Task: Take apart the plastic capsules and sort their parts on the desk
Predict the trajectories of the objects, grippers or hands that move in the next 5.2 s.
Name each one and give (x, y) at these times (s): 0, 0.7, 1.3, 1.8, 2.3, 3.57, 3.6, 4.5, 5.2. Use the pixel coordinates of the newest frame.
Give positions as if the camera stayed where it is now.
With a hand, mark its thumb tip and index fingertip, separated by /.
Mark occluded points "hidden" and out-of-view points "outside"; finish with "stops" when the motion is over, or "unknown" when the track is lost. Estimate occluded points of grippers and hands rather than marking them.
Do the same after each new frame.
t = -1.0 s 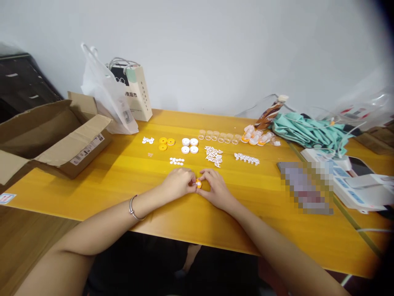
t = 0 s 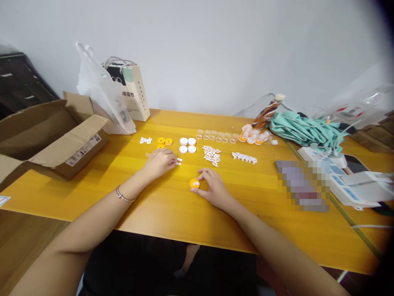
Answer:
small white gear: (196, 184) (196, 184) (197, 183) hidden hidden (177, 160) (178, 160) hidden hidden
left hand: (175, 161)/(175, 162) (194, 185)/(196, 184) (199, 184)/(198, 183) (198, 182)/(195, 183) (198, 182)/(195, 183) (177, 161)/(176, 162) (177, 161)/(177, 162) (194, 181)/(193, 181) (192, 182)/(192, 182)

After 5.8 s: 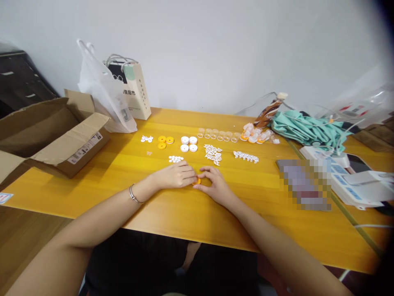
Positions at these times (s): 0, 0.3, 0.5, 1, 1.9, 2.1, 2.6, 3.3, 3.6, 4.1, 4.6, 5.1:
orange plastic disc: (198, 181) (198, 181) (197, 181) (196, 181) (195, 180) (195, 180) (195, 180) (196, 179) (196, 178) (169, 147) stops
left hand: (193, 181)/(195, 181) (193, 181)/(194, 181) (193, 181)/(194, 181) (194, 175)/(194, 176) (145, 153)/(143, 155) (146, 153)/(144, 155) (151, 147)/(150, 148) (196, 184)/(197, 177) (197, 184)/(198, 175) (170, 149)/(167, 145) (175, 148)/(172, 144) (198, 182)/(198, 183)
right hand: (195, 186)/(197, 179) (194, 185)/(197, 178) (195, 186)/(197, 178) (195, 186)/(196, 178) (195, 186)/(197, 178) (195, 186)/(197, 178) (195, 186)/(196, 177) (200, 186)/(197, 171) (200, 188)/(200, 169) (200, 186)/(200, 170) (200, 185)/(200, 172) (195, 190)/(196, 169)

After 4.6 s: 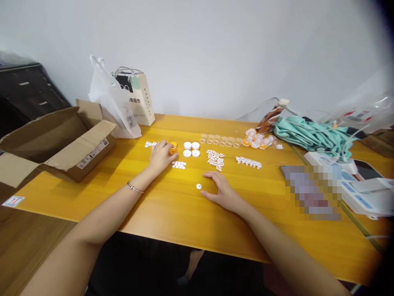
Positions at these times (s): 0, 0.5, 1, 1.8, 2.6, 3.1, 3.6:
white round gear with peg: (199, 187) (200, 186) (146, 145) stops
left hand: (178, 153)/(175, 149) (201, 187)/(201, 188) (146, 148)/(146, 147) (149, 151)/(149, 151) (190, 191)/(197, 182) unknown

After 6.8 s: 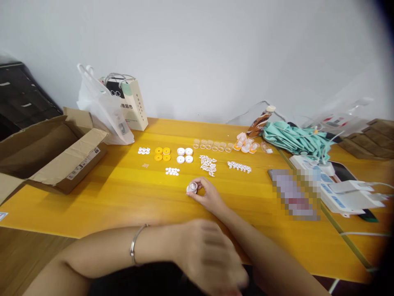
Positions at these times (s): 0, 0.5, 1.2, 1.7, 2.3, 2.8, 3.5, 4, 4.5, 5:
clear plastic capsule lid: (193, 187) (193, 187) (192, 191) (191, 189) (190, 187) (191, 187) (191, 187) (184, 186) (184, 187) (181, 183)
left hand: (222, 278)/(228, 265) (195, 197)/(190, 188) (192, 198)/(194, 185) (195, 195)/(195, 184) (194, 195)/(195, 175) (194, 196)/(196, 177) (193, 194)/(196, 177) (193, 188)/(189, 185) (188, 184)/(189, 180) (182, 188)/(185, 182)

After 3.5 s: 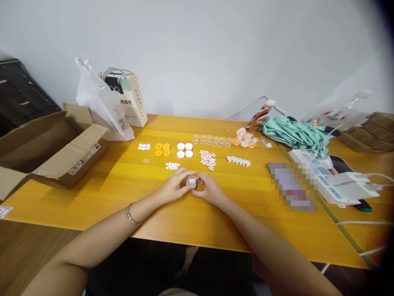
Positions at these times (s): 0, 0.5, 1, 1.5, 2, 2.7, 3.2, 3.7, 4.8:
clear plastic capsule lid: (191, 180) (184, 179) (184, 181) (182, 177) (187, 137) (189, 138) stops
left hand: (194, 187)/(196, 171) (193, 181)/(189, 178) (188, 178)/(189, 173) (182, 182)/(186, 175) (187, 137)/(189, 131) (189, 145)/(192, 142) (192, 183)/(195, 182) (190, 183)/(194, 182) (194, 185)/(191, 182)

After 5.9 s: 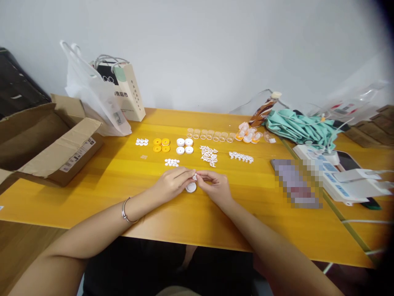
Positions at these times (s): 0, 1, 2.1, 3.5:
white inner hub: (195, 176) (193, 173) (184, 165) (191, 168)
small white plastic clip: (196, 177) (197, 174) (214, 152) hidden
left hand: (192, 180)/(196, 175) (194, 177)/(195, 170) (185, 169)/(187, 163) (189, 176)/(193, 165)
right hand: (197, 178)/(193, 175) (197, 173)/(198, 169) (213, 154)/(214, 155) (193, 174)/(192, 171)

